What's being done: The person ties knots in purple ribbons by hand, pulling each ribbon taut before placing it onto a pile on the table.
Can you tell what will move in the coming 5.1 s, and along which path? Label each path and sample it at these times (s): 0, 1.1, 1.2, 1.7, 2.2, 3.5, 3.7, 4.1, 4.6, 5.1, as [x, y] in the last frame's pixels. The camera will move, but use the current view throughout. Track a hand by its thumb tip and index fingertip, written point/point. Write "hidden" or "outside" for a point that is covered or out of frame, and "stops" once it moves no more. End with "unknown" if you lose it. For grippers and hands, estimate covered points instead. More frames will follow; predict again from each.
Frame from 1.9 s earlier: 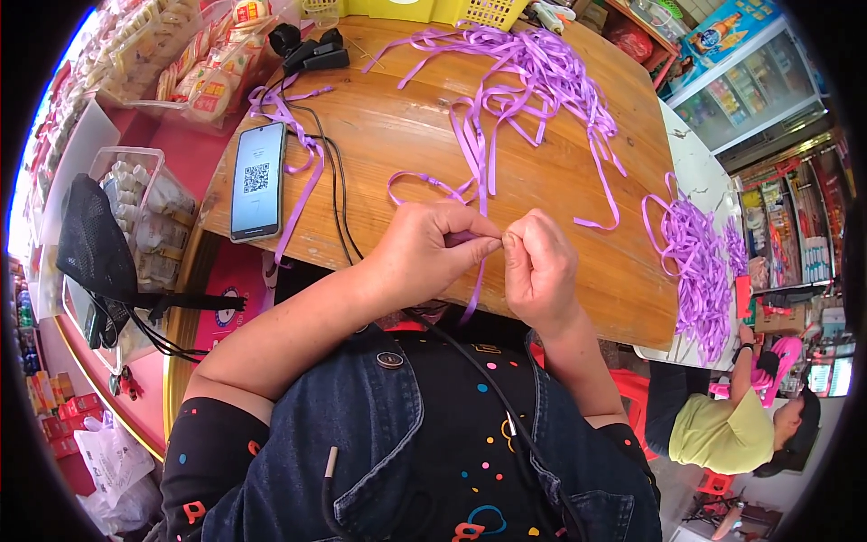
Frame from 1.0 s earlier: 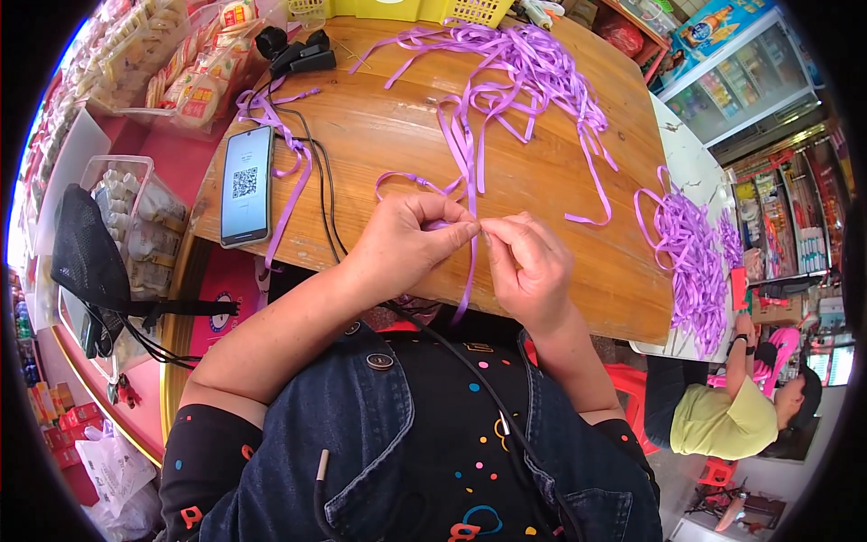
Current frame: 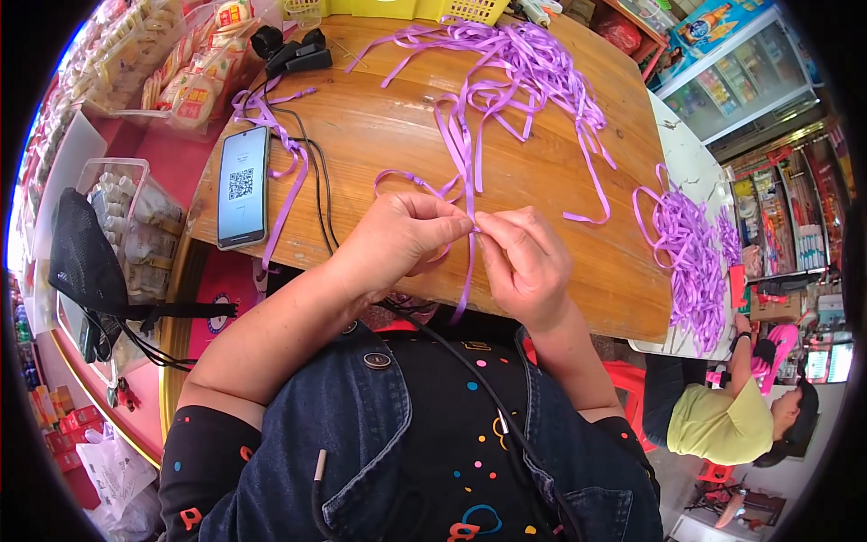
left hand: [470, 217]/[469, 225] [467, 223]/[472, 218] [468, 229]/[472, 217] [461, 243]/[461, 231] [464, 235]/[467, 225] stops
right hand: [489, 230]/[488, 216] [479, 233]/[483, 234] [484, 234]/[488, 235] [482, 234]/[484, 233] [489, 227]/[485, 241] [483, 233]/[483, 233] [489, 230]/[491, 229] [489, 232]/[489, 227] [494, 233]/[498, 231] [492, 232]/[497, 232]

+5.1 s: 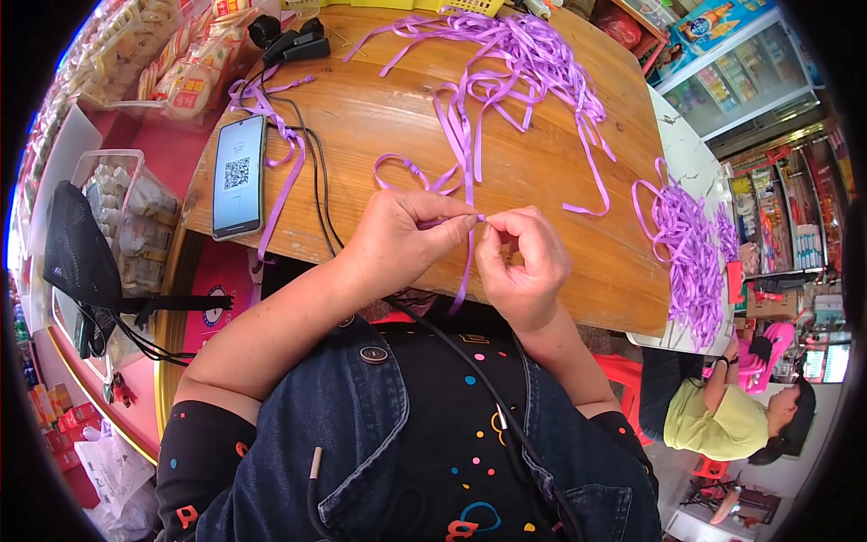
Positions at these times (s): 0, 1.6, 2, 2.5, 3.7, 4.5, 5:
purple ribbon: [461, 218] [465, 177] [445, 241] [483, 227] [406, 110] [451, 207] [495, 212]
left hand: [468, 221]/[471, 218] [426, 139]/[448, 161] [463, 172]/[475, 187] [465, 214]/[470, 209] [119, 113]/[134, 100] [280, 74]/[295, 62] [473, 207]/[477, 206]
right hand: [492, 222]/[497, 221] [567, 206]/[576, 184] [464, 241]/[451, 221] [481, 228]/[485, 221] [645, 200]/[642, 202] [585, 193]/[587, 177] [516, 226]/[520, 213]

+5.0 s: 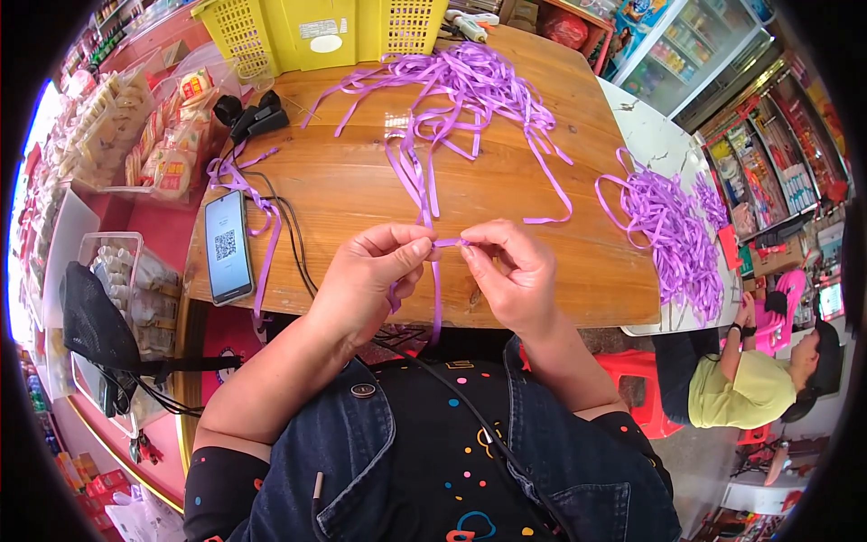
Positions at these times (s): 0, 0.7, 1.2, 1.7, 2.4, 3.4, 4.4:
purple ribbon: [444, 243] [443, 249] [440, 251] [439, 254] [439, 251] [439, 262] [441, 265]
left hand: [422, 242]/[427, 241] [428, 251]/[434, 244] [431, 254]/[434, 250] [434, 253]/[438, 249] [437, 258]/[436, 261] [435, 269]/[439, 276] [436, 269]/[440, 289]
right hand: [468, 251]/[467, 239] [459, 254]/[454, 244] [454, 256]/[451, 247] [455, 258]/[447, 251] [456, 262]/[452, 253] [458, 269]/[452, 260] [451, 272]/[451, 266]

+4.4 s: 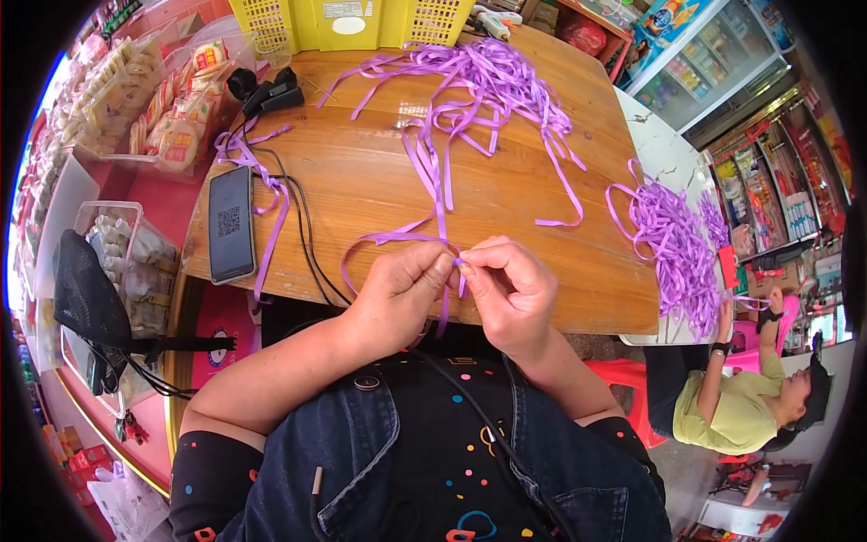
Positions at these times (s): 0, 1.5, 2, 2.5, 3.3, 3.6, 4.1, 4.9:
purple ribbon: [457, 259] [458, 267] [461, 267] [461, 265] [459, 272] [459, 284] [464, 270] [473, 279]
left hand: [451, 262]/[452, 283] [454, 280]/[447, 280] [452, 272]/[453, 277] [452, 271]/[461, 273] [452, 274]/[454, 276] [457, 293]/[457, 295] [456, 274]/[460, 268] [461, 286]/[466, 279]
right hand: [465, 266]/[467, 261] [475, 281]/[474, 272] [473, 273]/[467, 260] [474, 274]/[470, 257] [468, 276]/[472, 271] [467, 284]/[467, 278] [473, 284]/[476, 273] [474, 285]/[481, 277]

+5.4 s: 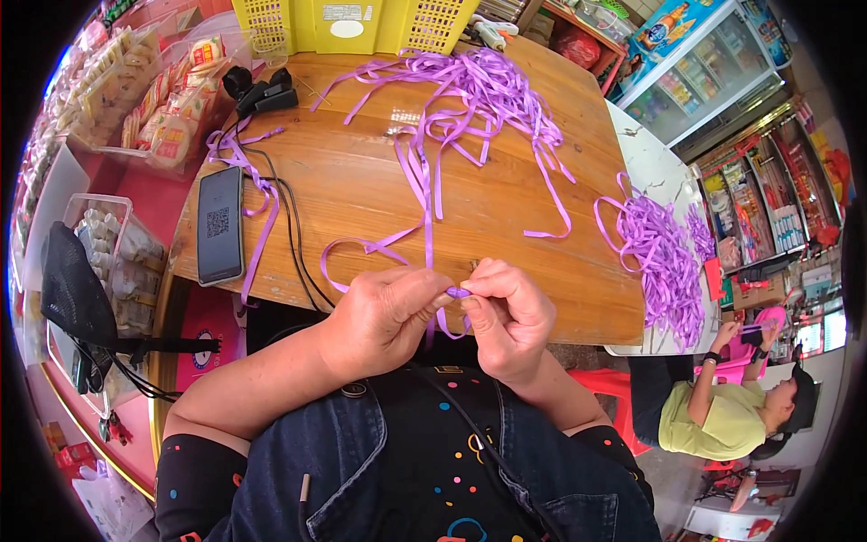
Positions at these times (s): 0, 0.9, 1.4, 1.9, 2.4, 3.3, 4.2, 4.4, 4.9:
purple ribbon: [458, 291] [458, 298] [455, 301] [454, 289] [459, 288] [457, 297] [440, 304] stops
left hand: [444, 298]/[442, 297] [427, 306]/[440, 298] [433, 307]/[442, 299] [439, 299]/[446, 287] [449, 300]/[451, 286] [419, 309]/[440, 293] [447, 317]/[441, 311] [445, 318]/[434, 315] [436, 294]/[428, 321]
right hand: [463, 299]/[468, 292] [463, 298]/[472, 297] [458, 302]/[464, 299] [458, 295]/[464, 290] [464, 292]/[472, 284] [456, 302]/[462, 293] [450, 307]/[452, 294] [449, 308]/[450, 296] [441, 306]/[445, 294]

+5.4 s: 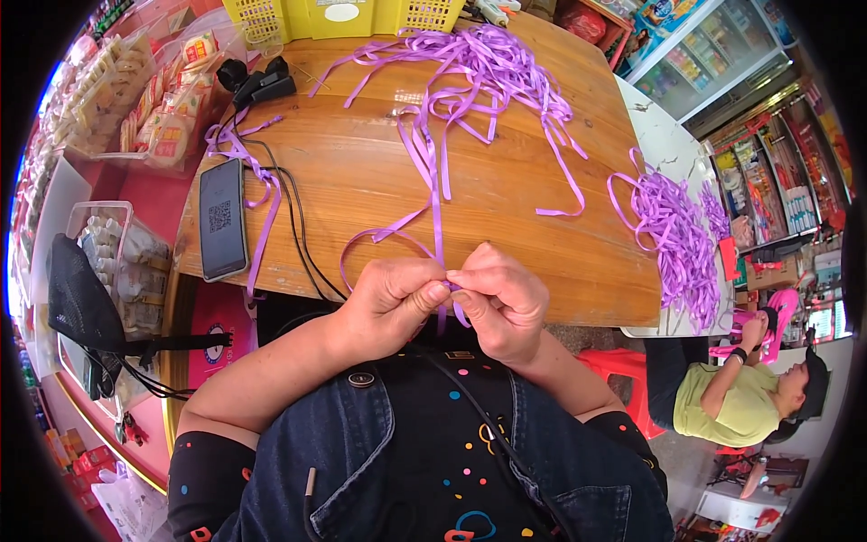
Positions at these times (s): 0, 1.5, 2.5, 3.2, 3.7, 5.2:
purple ribbon: [452, 286] [607, 227] hidden hidden hidden hidden
purple ribbon: [435, 194] [430, 197] [400, 223] [406, 172] [406, 153] [378, 205]
left hand: [450, 286]/[439, 302] [410, 236]/[415, 246] [388, 185]/[400, 190] [365, 161]/[367, 163] [348, 154]/[363, 153] [396, 201]/[405, 206]
right hand: [452, 293]/[453, 279] [538, 194]/[543, 176] [405, 209]/[403, 206] [440, 177]/[432, 171] [535, 123]/[528, 109] [495, 322]/[504, 309]

